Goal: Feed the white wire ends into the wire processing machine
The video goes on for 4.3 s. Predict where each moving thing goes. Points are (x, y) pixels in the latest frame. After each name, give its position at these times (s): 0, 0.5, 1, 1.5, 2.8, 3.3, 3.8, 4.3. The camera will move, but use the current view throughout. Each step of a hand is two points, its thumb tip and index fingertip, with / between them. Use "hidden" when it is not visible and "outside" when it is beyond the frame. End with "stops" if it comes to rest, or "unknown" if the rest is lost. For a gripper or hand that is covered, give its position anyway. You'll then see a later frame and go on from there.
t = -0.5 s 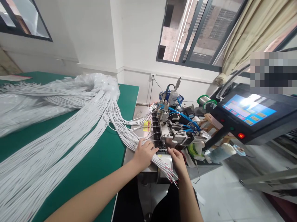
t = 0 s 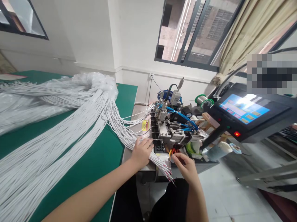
white wire: hidden (161, 153) (161, 149) (162, 148) (155, 140) hidden hidden hidden
white wire: hidden hidden hidden hidden hidden (161, 154) (161, 148) (161, 150)
left hand: (148, 153)/(154, 147) (149, 152)/(156, 146) (151, 151)/(156, 150) (151, 151)/(158, 148) (150, 152)/(155, 146) (151, 149)/(156, 147) stops
right hand: (173, 157)/(173, 160) (168, 153)/(167, 156) (168, 144)/(167, 148) (167, 147)/(168, 151) (170, 151)/(172, 159) (168, 159)/(168, 158) (169, 146)/(167, 146) (169, 148)/(166, 148)

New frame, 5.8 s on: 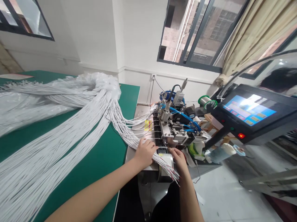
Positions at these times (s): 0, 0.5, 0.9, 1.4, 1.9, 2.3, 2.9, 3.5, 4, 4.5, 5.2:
white wire: (163, 148) (158, 140) hidden hidden hidden hidden hidden hidden hidden hidden hidden
white wire: hidden hidden (161, 157) (166, 148) (164, 149) (165, 148) (164, 148) (163, 149) (158, 140) hidden hidden
right hand: (171, 148)/(171, 155) (173, 157)/(172, 159) (170, 164)/(165, 160) (174, 149)/(172, 148) (174, 148)/(171, 146) (171, 150)/(170, 151) (169, 147)/(171, 153) (172, 149)/(172, 156) (174, 158)/(173, 160) (169, 167)/(166, 163) (168, 168)/(164, 164)

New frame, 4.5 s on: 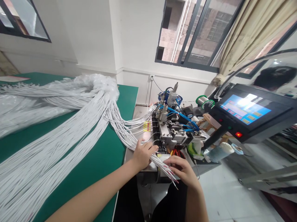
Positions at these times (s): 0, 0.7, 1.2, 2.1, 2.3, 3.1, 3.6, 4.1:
white wire: hidden (161, 159) (165, 151) (163, 149) (163, 149) (162, 148) (161, 149) (157, 140)
right hand: (168, 167)/(164, 163) (167, 168)/(163, 164) (172, 152)/(171, 152) unknown

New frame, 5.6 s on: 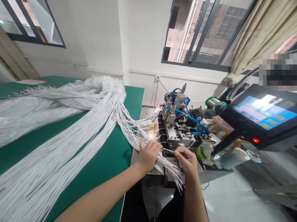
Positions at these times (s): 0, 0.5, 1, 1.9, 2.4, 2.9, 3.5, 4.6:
white wire: (168, 150) (167, 155) (170, 152) (169, 152) (164, 143) hidden hidden hidden
white wire: hidden hidden hidden hidden hidden (172, 158) (175, 156) (170, 152)
left hand: (161, 148)/(162, 147) (160, 152)/(162, 153) (160, 151)/(166, 151) (157, 157)/(164, 152) (157, 153)/(165, 151) (159, 156)/(166, 152) (166, 160)/(168, 158) (159, 157)/(165, 152)
right hand: (176, 152)/(176, 154) (172, 153)/(173, 157) (176, 152)/(176, 157) (175, 151)/(175, 156) (183, 153)/(182, 162) (180, 164)/(176, 160) (184, 156)/(182, 155) (176, 152)/(176, 156)

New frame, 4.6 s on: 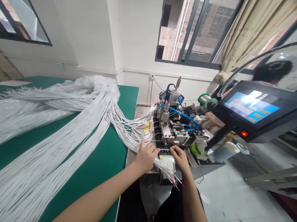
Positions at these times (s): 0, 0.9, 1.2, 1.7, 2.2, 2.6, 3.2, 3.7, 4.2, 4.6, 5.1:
white wire: (165, 150) (164, 150) (159, 142) hidden hidden hidden hidden hidden hidden hidden hidden
white wire: hidden hidden hidden (165, 161) (171, 156) (171, 155) (169, 156) stops
red-handled scissors: hidden hidden hidden (183, 156) (183, 156) (183, 156) (183, 156) (183, 156) (182, 155) (184, 156) (188, 162)
left hand: (154, 155)/(160, 150) (154, 155)/(159, 151) (155, 154)/(158, 148) (155, 153)/(162, 149) (161, 157)/(163, 155) (159, 158)/(162, 156) (159, 158)/(162, 156) stops
right hand: (171, 149)/(171, 153) (173, 151)/(173, 157) (178, 154)/(178, 160) (173, 166)/(170, 160) (181, 155)/(179, 154) (182, 154)/(179, 153) (192, 155)/(190, 156) (182, 157)/(182, 155) (181, 157)/(182, 153) (183, 156)/(184, 155) (191, 167)/(191, 167)

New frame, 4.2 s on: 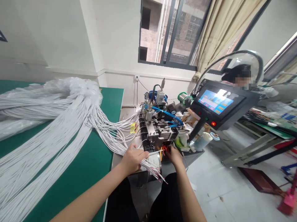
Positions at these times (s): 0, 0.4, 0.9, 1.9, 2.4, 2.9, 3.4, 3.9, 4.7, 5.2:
red and yellow wire stripper: (162, 153) (162, 153) (162, 153) (162, 153) (163, 150) (165, 153) (167, 154) (167, 162) (167, 168) (165, 169)
red-handled scissors: (166, 149) (168, 150) (171, 155) (175, 144) stops
right hand: (167, 151)/(168, 148) (169, 150)/(170, 149) (175, 159)/(175, 159) (174, 147)/(174, 146) (160, 158)/(164, 149) (164, 156)/(169, 150) (168, 161)/(172, 159) (173, 168)/(170, 166) (180, 191)/(168, 174) (173, 192)/(164, 179)

